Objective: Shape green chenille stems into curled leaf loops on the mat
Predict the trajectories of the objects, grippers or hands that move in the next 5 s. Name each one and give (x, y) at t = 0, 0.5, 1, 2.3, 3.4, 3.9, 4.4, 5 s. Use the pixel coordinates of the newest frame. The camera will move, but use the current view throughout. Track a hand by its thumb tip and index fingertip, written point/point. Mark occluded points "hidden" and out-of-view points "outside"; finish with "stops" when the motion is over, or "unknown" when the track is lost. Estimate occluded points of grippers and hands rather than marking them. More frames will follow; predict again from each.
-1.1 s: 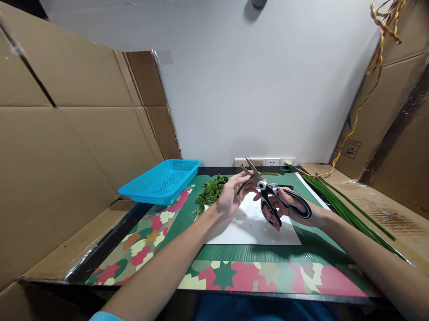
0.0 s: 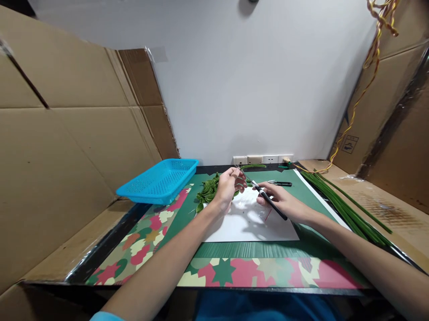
short green stem: (250, 166) (253, 166) (255, 167) (256, 169) stops

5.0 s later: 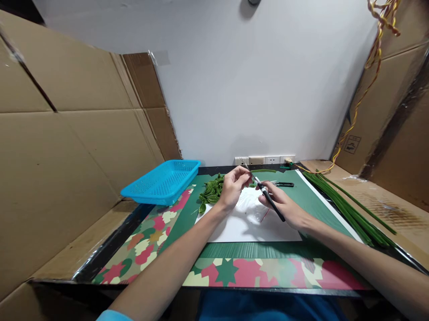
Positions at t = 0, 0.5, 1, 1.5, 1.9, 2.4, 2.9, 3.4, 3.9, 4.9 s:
black-handled scissors: (265, 192) (264, 194) (264, 196) (267, 194) (269, 189) (272, 184) (273, 193) (275, 191) (277, 191) (276, 203)
short green stem: (260, 170) (259, 173) (260, 174) (261, 176) (255, 191) (249, 192) (247, 192) (250, 197) (249, 189) (263, 188)
left hand: (250, 175)/(250, 178) (251, 176)/(250, 178) (252, 176)/(251, 178) (253, 175)/(252, 178) (255, 173)/(252, 175) (252, 170)/(252, 175) (246, 169)/(243, 176) (260, 181)/(257, 191) (266, 187)/(261, 193) (265, 183)/(261, 195)
right hand: (258, 197)/(256, 192) (256, 197)/(255, 195) (256, 198)/(255, 195) (257, 198)/(257, 196) (262, 189)/(256, 189) (278, 191)/(273, 181) (284, 197)/(273, 189) (285, 196)/(277, 187) (285, 198)/(278, 189) (266, 191)/(265, 194)

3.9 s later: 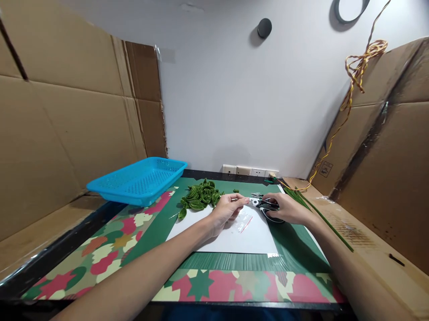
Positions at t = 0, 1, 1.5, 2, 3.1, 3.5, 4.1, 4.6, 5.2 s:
black-handled scissors: (263, 205) (265, 215) stops
short green stem: (236, 200) (250, 201) (252, 198) (254, 194) (253, 196) (253, 198) (251, 199) stops
left hand: (253, 200)/(247, 205) (252, 196)/(246, 207) (255, 197)/(251, 203) (250, 193)/(250, 204) (250, 194)/(248, 206) (249, 193)/(244, 207) (249, 191)/(241, 206) (246, 191)/(239, 206) (250, 194)/(241, 206)
right hand: (268, 213)/(262, 203) (252, 204)/(250, 207) (257, 196)/(256, 199) (259, 188)/(261, 194) (257, 194)/(261, 203) (261, 191)/(266, 206) (259, 193)/(264, 207) (253, 199)/(254, 206) (251, 205)/(249, 205)

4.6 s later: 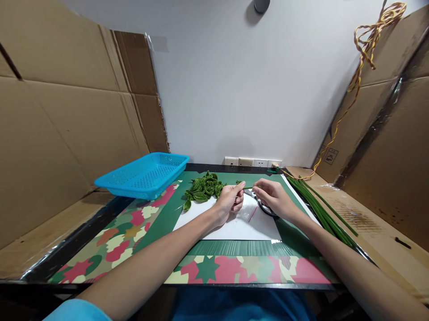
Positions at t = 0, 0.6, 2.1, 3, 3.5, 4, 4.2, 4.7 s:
short green stem: (248, 189) (251, 190) (251, 190) (256, 192) (257, 190) (254, 189) (256, 187) (252, 188)
left hand: (247, 180)/(241, 195) (251, 182)/(243, 195) (252, 187)/(248, 192) (253, 188)/(252, 199) (254, 188)/(253, 200) (253, 188)/(251, 200) (252, 187)/(251, 199) (251, 184)/(249, 197)
right hand: (254, 187)/(255, 194) (252, 193)/(250, 193) (255, 192)/(251, 192) (252, 193)/(256, 195) (253, 191)/(260, 194) (259, 184)/(266, 190) (266, 179)/(273, 188) (259, 188)/(257, 185)

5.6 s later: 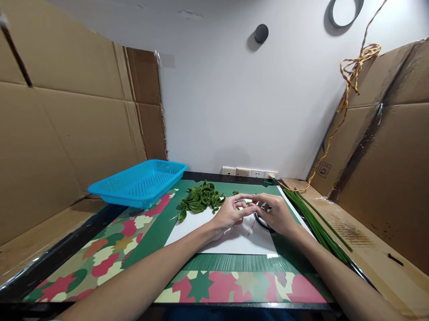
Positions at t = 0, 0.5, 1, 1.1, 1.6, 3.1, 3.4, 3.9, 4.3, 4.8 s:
left hand: (258, 208)/(255, 198) (255, 202)/(255, 196) (252, 197)/(250, 199) (250, 195)/(248, 198) (252, 198)/(249, 202) (251, 196)/(249, 204) (251, 197)/(248, 208) (251, 196)/(247, 208) (252, 198)/(248, 209) (253, 201)/(251, 211)

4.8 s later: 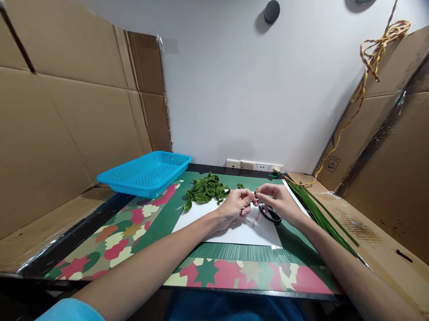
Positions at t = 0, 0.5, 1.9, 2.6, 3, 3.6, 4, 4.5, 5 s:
left hand: (258, 193)/(255, 203) (259, 193)/(255, 202) (257, 191)/(255, 194) (256, 194)/(251, 197) (256, 193)/(253, 194) stops

